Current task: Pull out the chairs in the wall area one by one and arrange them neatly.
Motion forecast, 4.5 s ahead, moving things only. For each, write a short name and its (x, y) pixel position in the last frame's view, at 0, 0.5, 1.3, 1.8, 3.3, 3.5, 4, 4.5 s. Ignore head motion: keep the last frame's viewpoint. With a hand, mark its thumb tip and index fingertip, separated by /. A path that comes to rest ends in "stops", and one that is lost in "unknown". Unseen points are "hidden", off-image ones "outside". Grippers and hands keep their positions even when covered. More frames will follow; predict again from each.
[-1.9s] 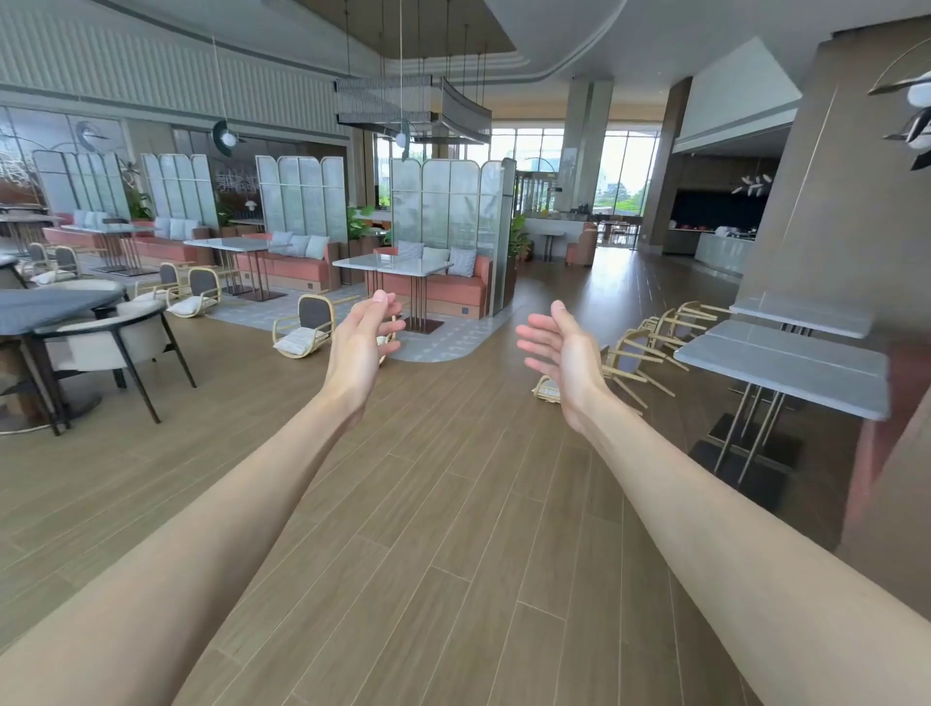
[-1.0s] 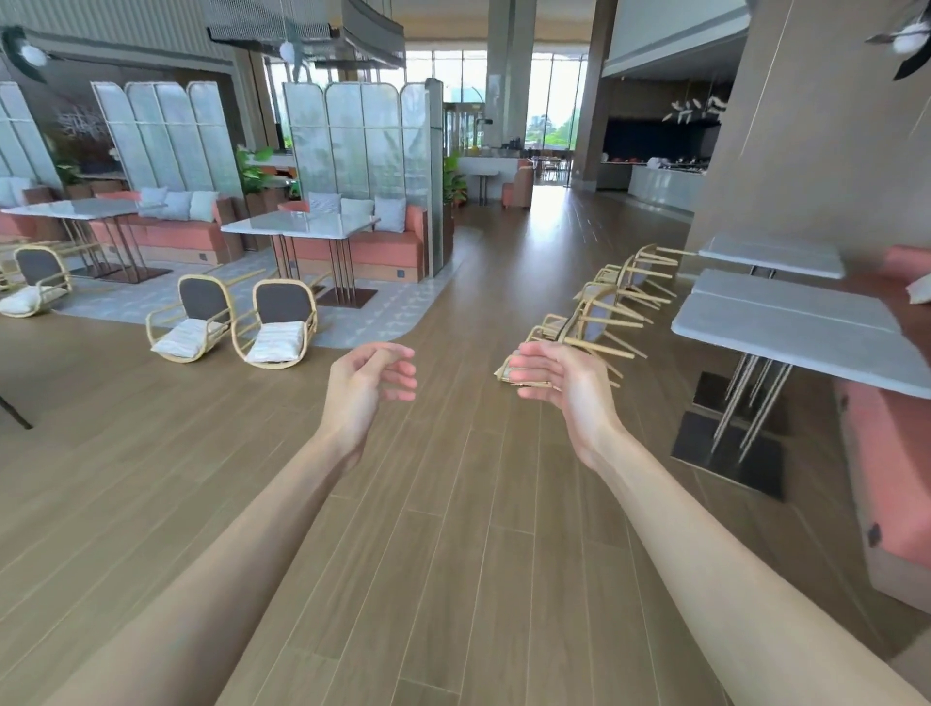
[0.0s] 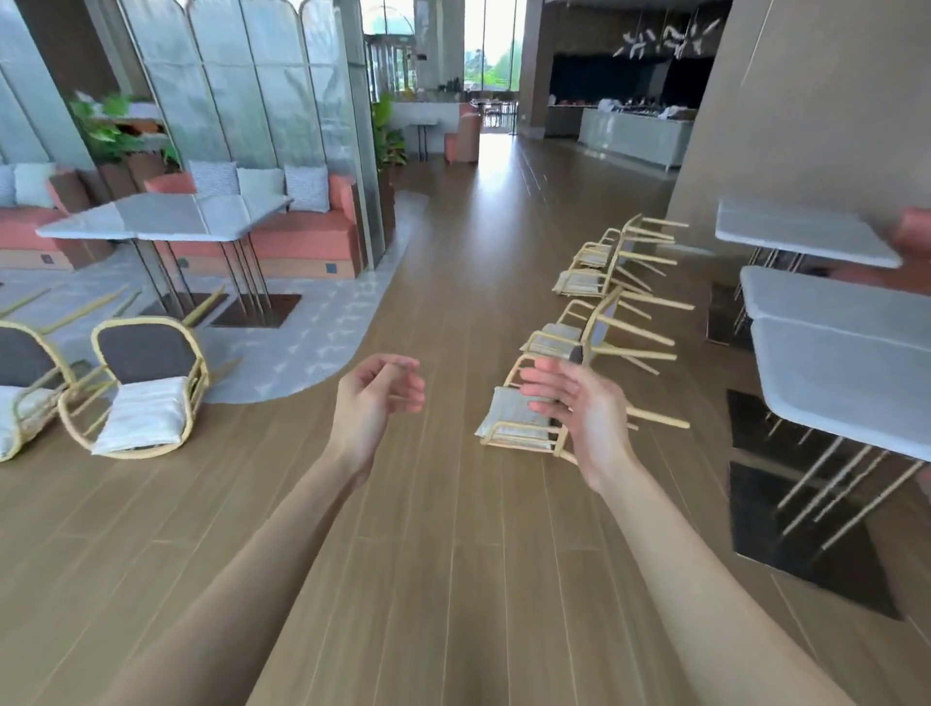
left hand: (397, 374)/(418, 375) (421, 240)/(432, 238) (481, 198)/(487, 199) (493, 170)/(497, 170) (538, 140)/(540, 141) (551, 137)/(553, 138) (579, 139)/(581, 140) (606, 155)/(607, 155)
right hand: (561, 368)/(536, 368) (503, 236)/(491, 238) (522, 203)/(515, 204) (528, 173)/(524, 174) (554, 142)/(553, 142) (564, 138)/(562, 137) (591, 140)/(591, 141) (607, 157)/(607, 156)

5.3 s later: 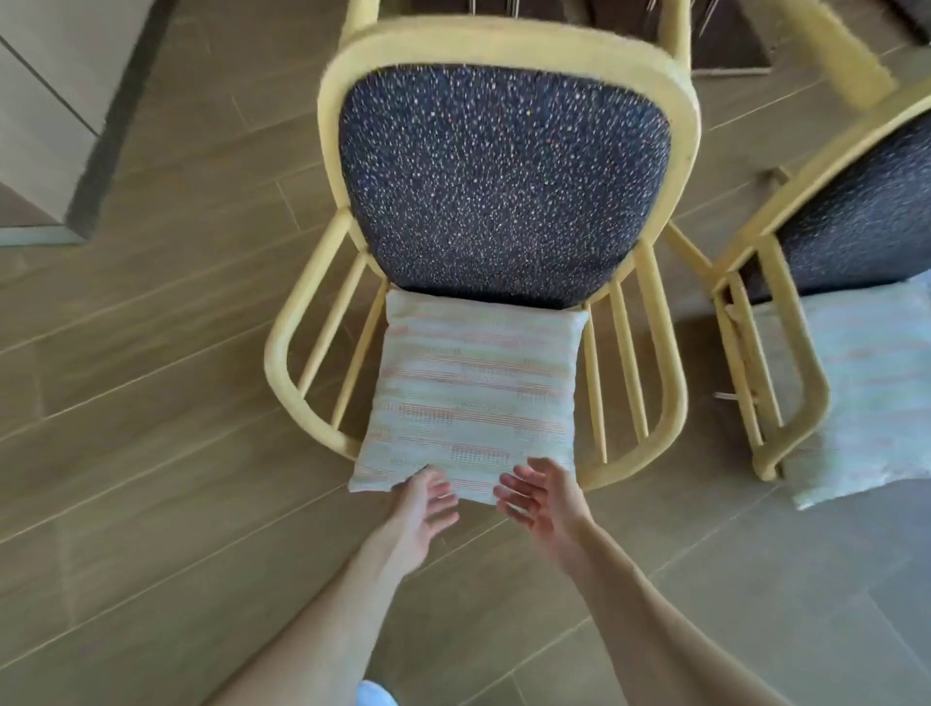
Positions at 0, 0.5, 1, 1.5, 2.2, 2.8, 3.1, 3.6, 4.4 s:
wooden armchair with striped cushion: (487, 284) (485, 307) (490, 288) (508, 244) (523, 53) (512, 51) (478, 58) stops
left hand: (443, 474)/(450, 481) (455, 507)/(445, 488) (429, 495)/(414, 467) (406, 519)/(394, 511) outside outside outside unknown
right hand: (525, 470)/(512, 477) (502, 509)/(502, 493) (506, 508)/(511, 484) (628, 533)/(633, 565) outside outside outside unknown

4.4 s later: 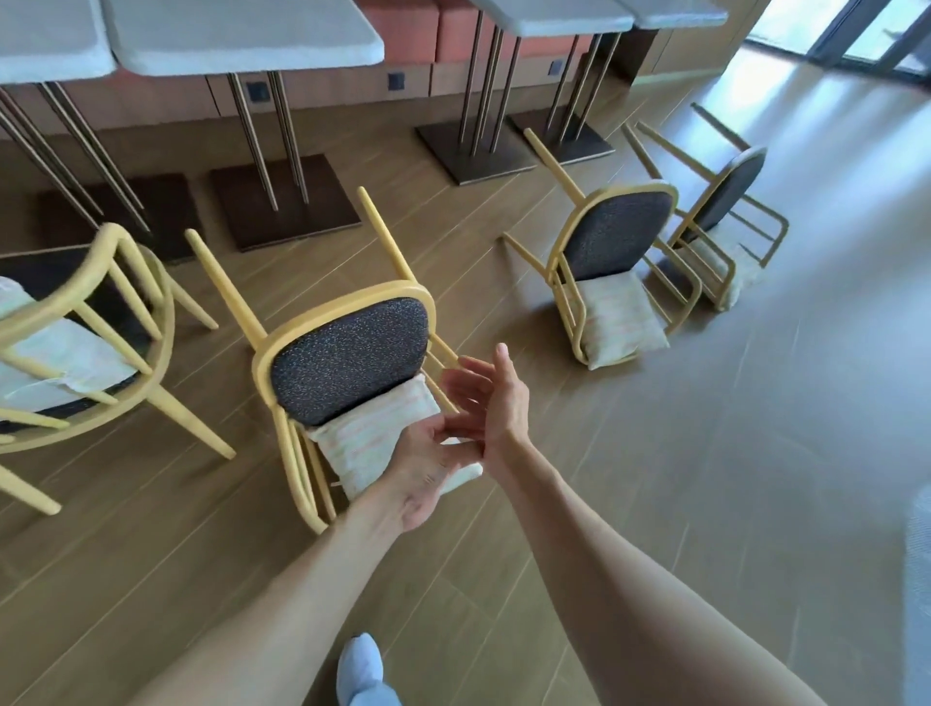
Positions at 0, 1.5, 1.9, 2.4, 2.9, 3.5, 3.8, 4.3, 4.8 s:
wooden armchair with striped cushion: (364, 393) (374, 417) (370, 411) (364, 383) (350, 328) (317, 267) (312, 269) (295, 280) (295, 280)
left hand: (488, 460)/(490, 436) (409, 521)/(393, 520) (406, 524)/(388, 524) (421, 524)/(406, 529) (386, 427)/(374, 429) (314, 267)/(300, 277) (302, 244)/(285, 258) (349, 167)/(359, 172) (704, 31)/(710, 40)
right hand: (494, 347)/(452, 369) (442, 502)/(439, 491) (447, 505)/(444, 492) (477, 492)/(482, 489) (458, 390)/(462, 396) (383, 258)/(388, 262) (374, 238)/(379, 240) (416, 145)/(414, 173) (776, 21)/(761, 30)

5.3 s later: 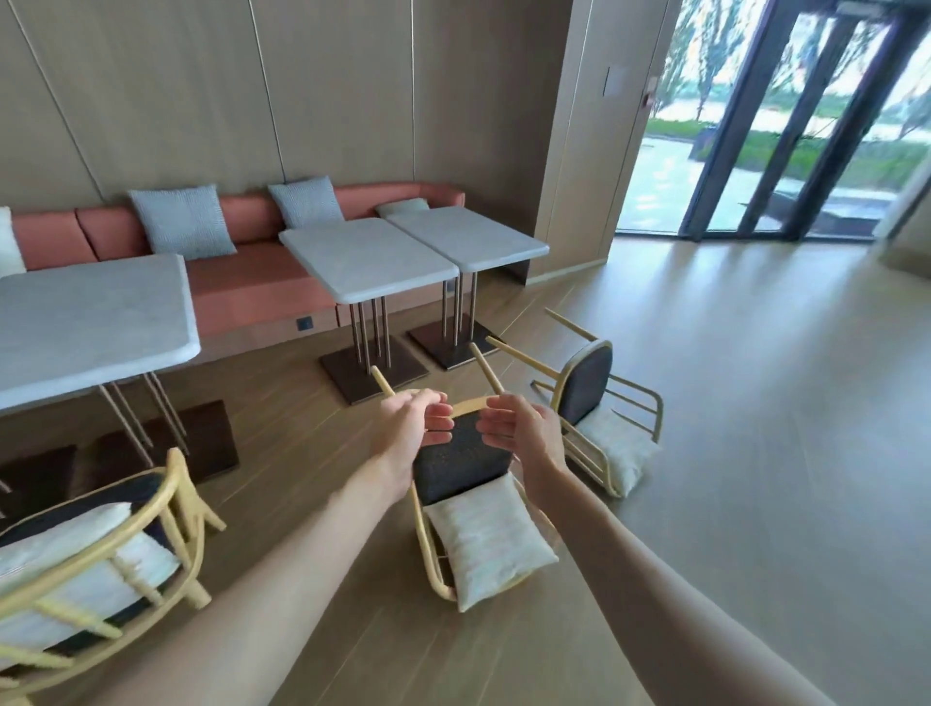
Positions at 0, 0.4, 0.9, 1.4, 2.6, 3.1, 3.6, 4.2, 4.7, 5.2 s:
wooden armchair with striped cushion: (468, 488) (468, 488) (468, 488) (468, 488) (470, 489) (480, 469) (491, 445) (468, 392) (449, 384) (442, 392)
left hand: (430, 400)/(444, 404) (577, 341)/(587, 346) (537, 357)/(547, 356) (525, 447)/(528, 447) (499, 580)/(495, 585) unknown
right hand: (503, 402)/(485, 410) (624, 335)/(606, 346) (578, 346)/(567, 354) (544, 433)/(541, 438) (513, 584)/(515, 588) unknown

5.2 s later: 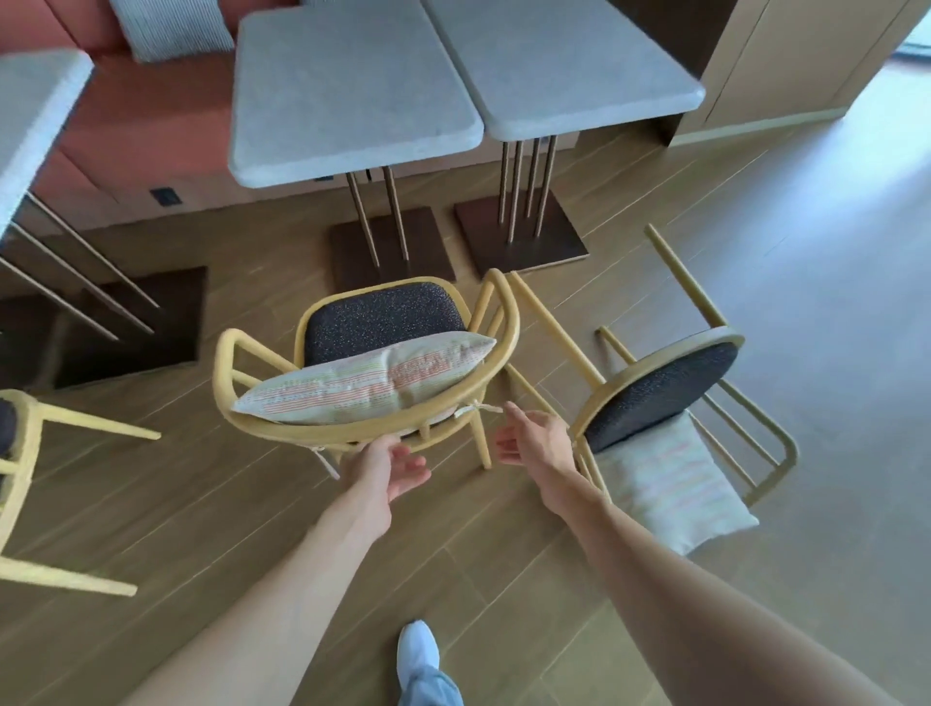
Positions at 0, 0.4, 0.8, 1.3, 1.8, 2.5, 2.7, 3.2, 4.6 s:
wooden armchair with striped cushion: (662, 425) (662, 425) (662, 425) (662, 425) (662, 425) (635, 436) (630, 443) (645, 441) (687, 260)
left hand: (405, 449)/(407, 450) (801, 446)/(813, 448) outside outside (875, 508)/(878, 506) (700, 566)/(687, 562) (684, 562)/(664, 560) (686, 559)/(672, 550) (703, 320)/(686, 315)
right hand: (508, 404)/(498, 425) outside outside outside (903, 461)/(894, 466) (707, 547)/(707, 544) (699, 546)/(703, 544) (708, 536)/(704, 530) (742, 307)/(755, 306)

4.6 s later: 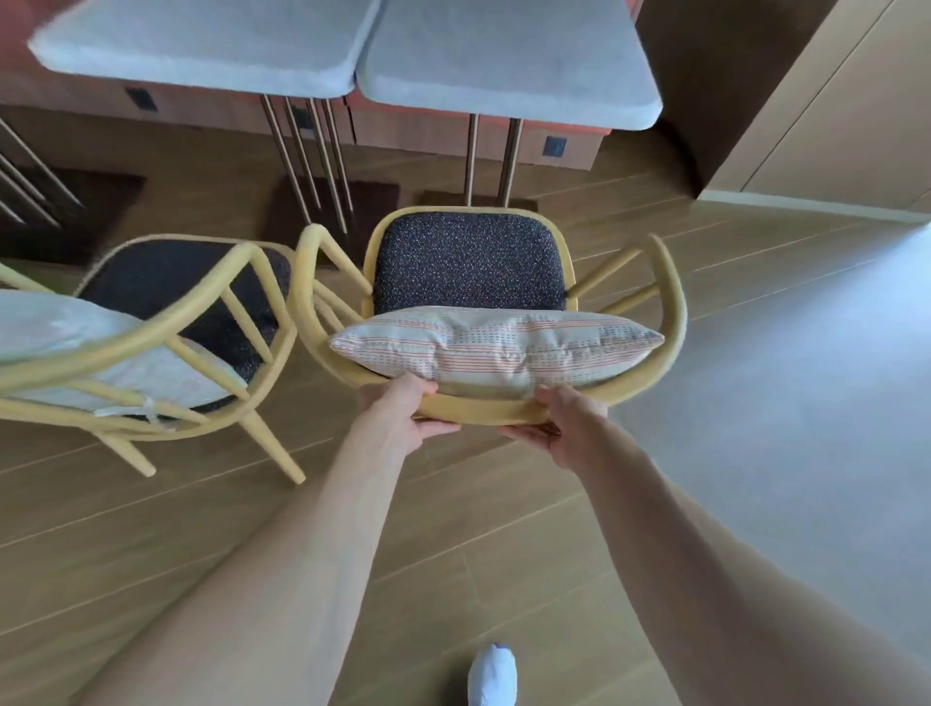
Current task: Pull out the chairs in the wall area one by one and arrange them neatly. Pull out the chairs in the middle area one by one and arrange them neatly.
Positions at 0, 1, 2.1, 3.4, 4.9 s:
wooden armchair with striped cushion: (480, 309) (472, 247) outside hidden hidden
left hand: (441, 399)/(430, 384) (446, 270)/(433, 276) unknown
right hand: (527, 401)/(544, 406) (523, 272)/(532, 287) unknown

